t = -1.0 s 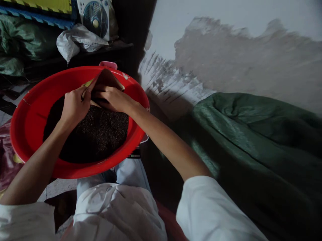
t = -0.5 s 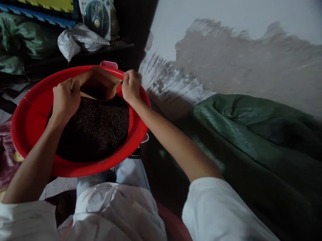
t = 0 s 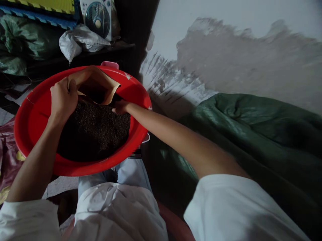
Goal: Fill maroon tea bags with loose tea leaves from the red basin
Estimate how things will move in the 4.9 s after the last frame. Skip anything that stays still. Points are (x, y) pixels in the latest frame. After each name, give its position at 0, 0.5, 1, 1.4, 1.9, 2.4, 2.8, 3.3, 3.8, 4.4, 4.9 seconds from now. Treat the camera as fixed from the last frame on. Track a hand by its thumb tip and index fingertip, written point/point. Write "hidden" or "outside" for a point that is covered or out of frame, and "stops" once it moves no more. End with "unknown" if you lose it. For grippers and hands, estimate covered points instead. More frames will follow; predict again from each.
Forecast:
maroon tea bag with tan lining: (96, 86) (97, 87) (99, 88) (100, 88) (98, 89) (97, 96) (94, 94) (96, 90) (98, 91) stops
handful of dark tea leaves: hidden hidden (110, 136) (108, 134) (126, 85) (89, 83) hidden hidden hidden hidden hidden
left hand: (73, 82)/(72, 92) (76, 83)/(73, 93) (79, 84)/(76, 94) (80, 84)/(76, 94) (80, 85)/(77, 94) (79, 84)/(77, 95) (78, 83)/(75, 95) (78, 84)/(74, 93) (80, 85)/(76, 95) stops

